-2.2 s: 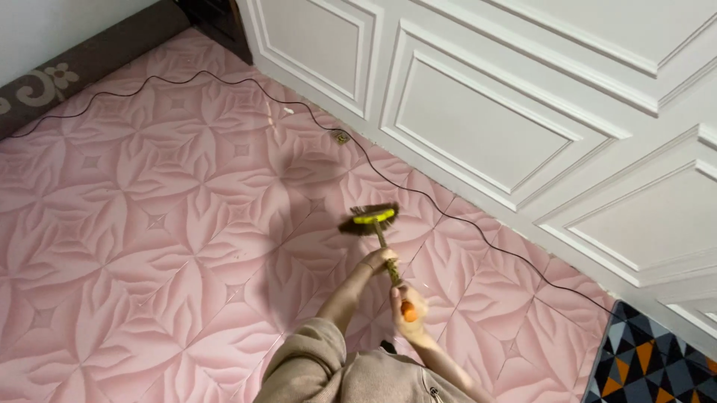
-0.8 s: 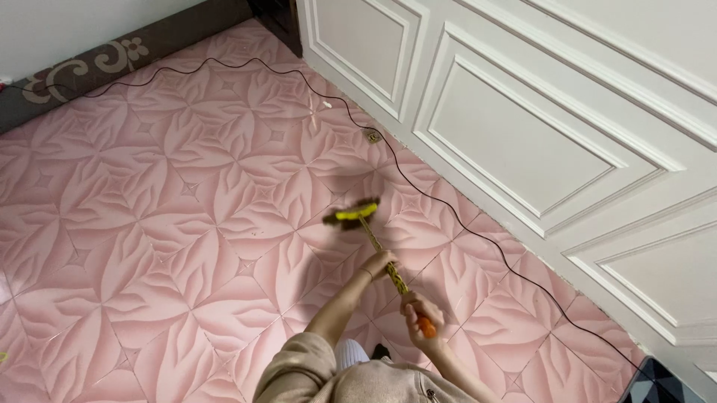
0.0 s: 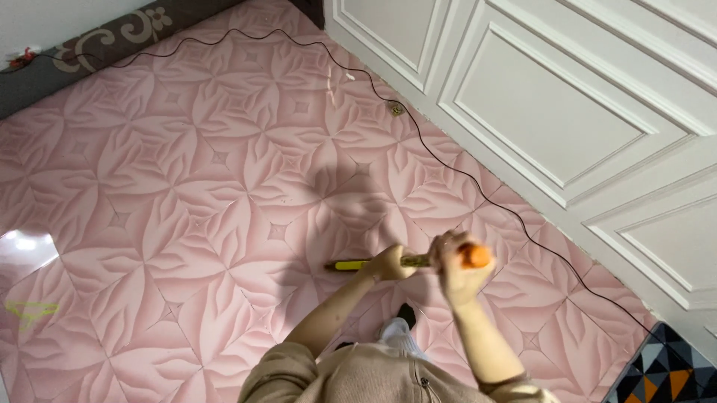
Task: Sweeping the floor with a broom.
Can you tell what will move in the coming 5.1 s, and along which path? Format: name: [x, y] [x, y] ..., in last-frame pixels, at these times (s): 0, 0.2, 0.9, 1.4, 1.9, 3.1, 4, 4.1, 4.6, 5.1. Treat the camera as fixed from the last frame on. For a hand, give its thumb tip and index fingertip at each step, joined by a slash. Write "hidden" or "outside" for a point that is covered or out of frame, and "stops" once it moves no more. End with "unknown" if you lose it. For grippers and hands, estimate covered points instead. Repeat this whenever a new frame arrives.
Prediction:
yellow broom with orange handle tip: [406, 261] [359, 257] [397, 303] [359, 259] [379, 231] [394, 139] [389, 147] [379, 144] [327, 134] [365, 135]
left hand: [422, 271]/[418, 267] [390, 274]/[384, 273] [414, 301]/[409, 300] [388, 273]/[383, 277] [422, 248]/[418, 247] [429, 172]/[433, 167] [407, 165]/[399, 171] [398, 161]/[389, 168] [357, 165]/[351, 171] [392, 168]/[383, 171]
right hand: [447, 241]/[449, 254] [393, 287]/[399, 301] [454, 299]/[454, 320] [373, 301]/[377, 312] [454, 239]/[455, 263] [457, 131]/[453, 143] [409, 106]/[410, 119] [393, 104]/[395, 116] [337, 147]/[340, 154] [378, 60]/[379, 78]

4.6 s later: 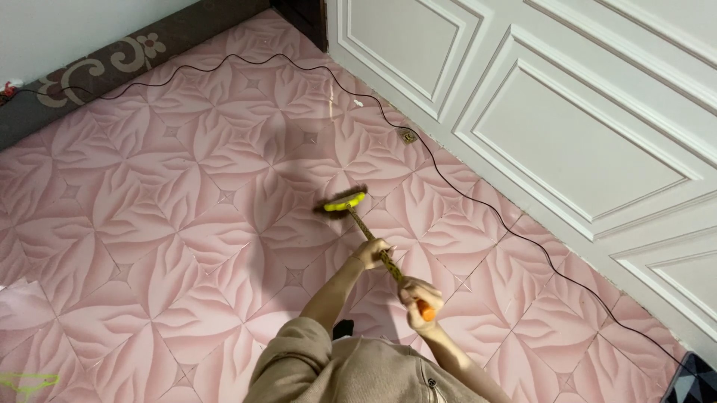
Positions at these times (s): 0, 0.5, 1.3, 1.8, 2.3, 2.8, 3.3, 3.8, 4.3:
yellow broom with orange handle tip: [369, 235] [442, 282] [343, 220] [336, 214] [366, 250] [332, 228] [330, 215] [372, 239] [326, 226]
left hand: [396, 253]/[389, 260] [458, 288]/[445, 289] [370, 240]/[365, 244] [378, 241]/[374, 241] [388, 258]/[376, 262] [363, 250]/[354, 256] [359, 238]/[353, 242] [394, 247]/[390, 249] [365, 247]/[362, 248]
right hand: [403, 291]/[406, 297] [505, 251]/[509, 280] [360, 261]/[364, 271] [392, 239]/[392, 261] [386, 237]/[383, 246] [335, 266]/[341, 272] [333, 275]/[335, 279] [418, 225]/[423, 254] [364, 249]/[369, 261]

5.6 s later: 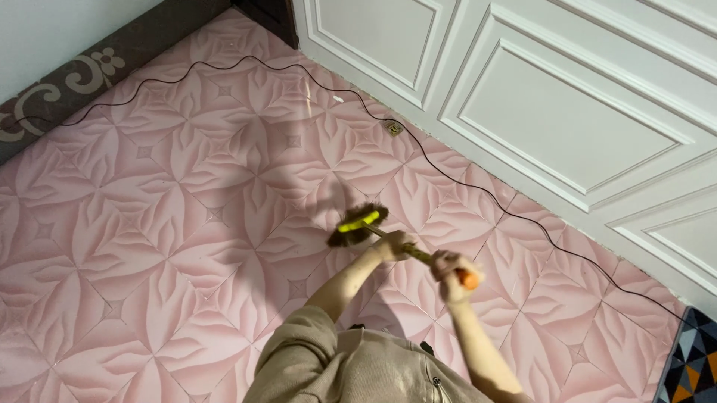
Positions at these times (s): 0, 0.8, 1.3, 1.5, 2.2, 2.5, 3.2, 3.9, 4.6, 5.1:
yellow broom with orange handle tip: [380, 233] [452, 260] [536, 280] [470, 259] [573, 272] [628, 285] [469, 238] [506, 286] [437, 250] [374, 268]
left hand: [409, 254]/[407, 250] [497, 278]/[495, 275] [532, 283]/[523, 283] [497, 270]/[487, 260] [607, 278]/[589, 279] [608, 288]/[581, 277] [477, 251]/[471, 254] [493, 278]/[489, 275] [451, 246]/[442, 257] [374, 256]/[365, 267]
right hand: [444, 265]/[445, 272] [609, 290]/[606, 321] [579, 252]/[582, 269] [591, 272]/[595, 286] outside outside [557, 307]/[560, 317] [600, 300]/[601, 305] [533, 301]/[540, 315] [424, 209]/[431, 222]

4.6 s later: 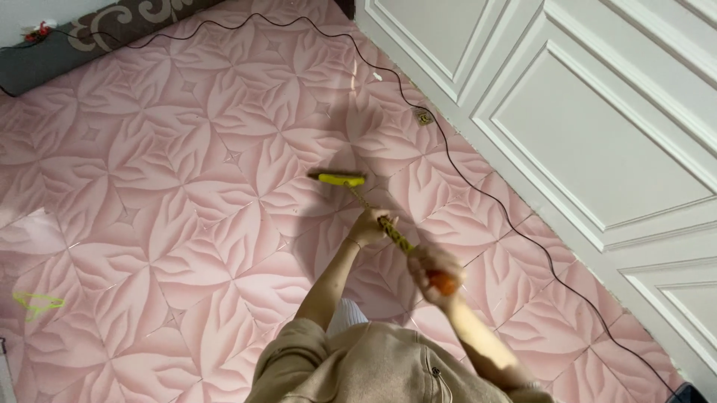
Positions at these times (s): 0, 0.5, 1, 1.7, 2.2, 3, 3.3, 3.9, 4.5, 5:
yellow broom with orange handle tip: [367, 207] [308, 209] [287, 162] [269, 163] [282, 130] [308, 161] [309, 152] [438, 178] [406, 147] [435, 128]
left hand: [397, 219]/[387, 228] [327, 210]/[317, 218] [316, 181]/[313, 185] [301, 174]/[295, 182] [327, 163]/[319, 167] [351, 205]/[341, 205] [336, 193]/[329, 193] [454, 215]/[453, 216] [432, 184]/[425, 185] [467, 167]/[462, 168]
right hand: [417, 258]/[420, 272] [341, 147]/[343, 160] [244, 215]/[241, 214] [249, 120]/[251, 124] [268, 148]/[279, 157] [324, 158]/[322, 170] [296, 198]/[296, 209] [472, 110]/[465, 135] [461, 171]/[460, 183] [553, 129]/[546, 141]

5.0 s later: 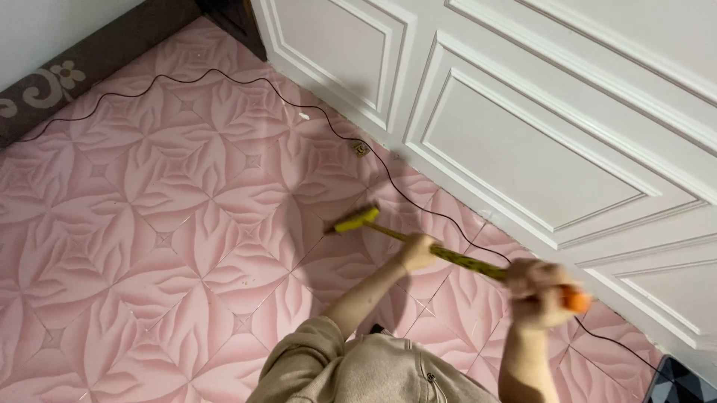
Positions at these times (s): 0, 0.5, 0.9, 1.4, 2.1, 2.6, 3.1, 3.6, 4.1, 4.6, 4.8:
yellow broom with orange handle tip: [403, 237] [450, 281] [372, 234] [477, 262] [411, 233] [501, 202] [505, 189] [471, 149] [475, 188] [430, 202] [449, 212]
left hand: [444, 253]/[439, 254] [460, 288]/[453, 290] [400, 250]/[395, 251] [480, 273]/[476, 269] [440, 247]/[434, 243] [503, 213]/[497, 217] [507, 175]/[507, 166] [467, 155]/[461, 159] [479, 174]/[477, 174] [432, 208]/[428, 212] [455, 222]/[452, 220]
right hand: [542, 278]/[538, 291] [511, 256]/[516, 274] [444, 283]/[445, 299] [624, 265]/[611, 299] [509, 258]/[503, 267] [602, 181]/[615, 206] [465, 173]/[481, 168] [520, 127]/[518, 134] [470, 157]/[475, 154] [510, 203]/[513, 214] [569, 218]/[569, 242]

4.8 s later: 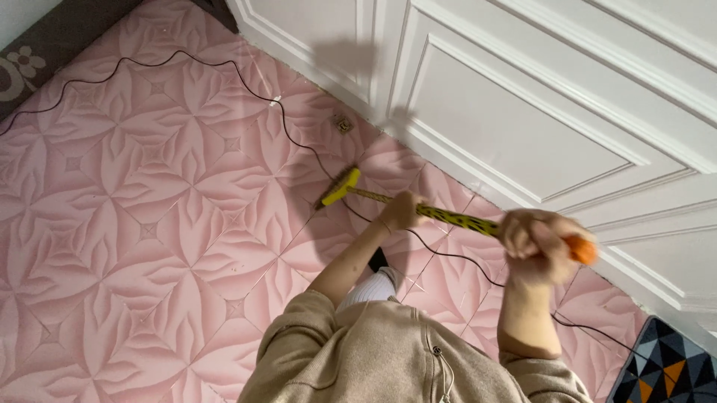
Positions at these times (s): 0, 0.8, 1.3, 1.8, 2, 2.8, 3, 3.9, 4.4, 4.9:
yellow broom with orange handle tip: [419, 209] [389, 207] [476, 262] [458, 267] [378, 238] [427, 283] [389, 270] [294, 304] [253, 324] [242, 316]
left hand: [430, 213]/[428, 210] [410, 205]/[407, 209] [493, 261]/[498, 252] [472, 265]/[472, 267] [426, 248]/[423, 244] [446, 273]/[433, 274] [402, 267]/[402, 264] [336, 277]/[333, 274] [288, 294]/[289, 291] [285, 286]/[273, 291]
right hand: [541, 230]/[540, 256] [426, 265]/[426, 282] [647, 288]/[622, 321] [515, 263]/[522, 290] [484, 272]/[485, 285] [510, 273]/[514, 307] [447, 291]/[456, 309] [300, 385]/[309, 392] [218, 378]/[230, 377] outside

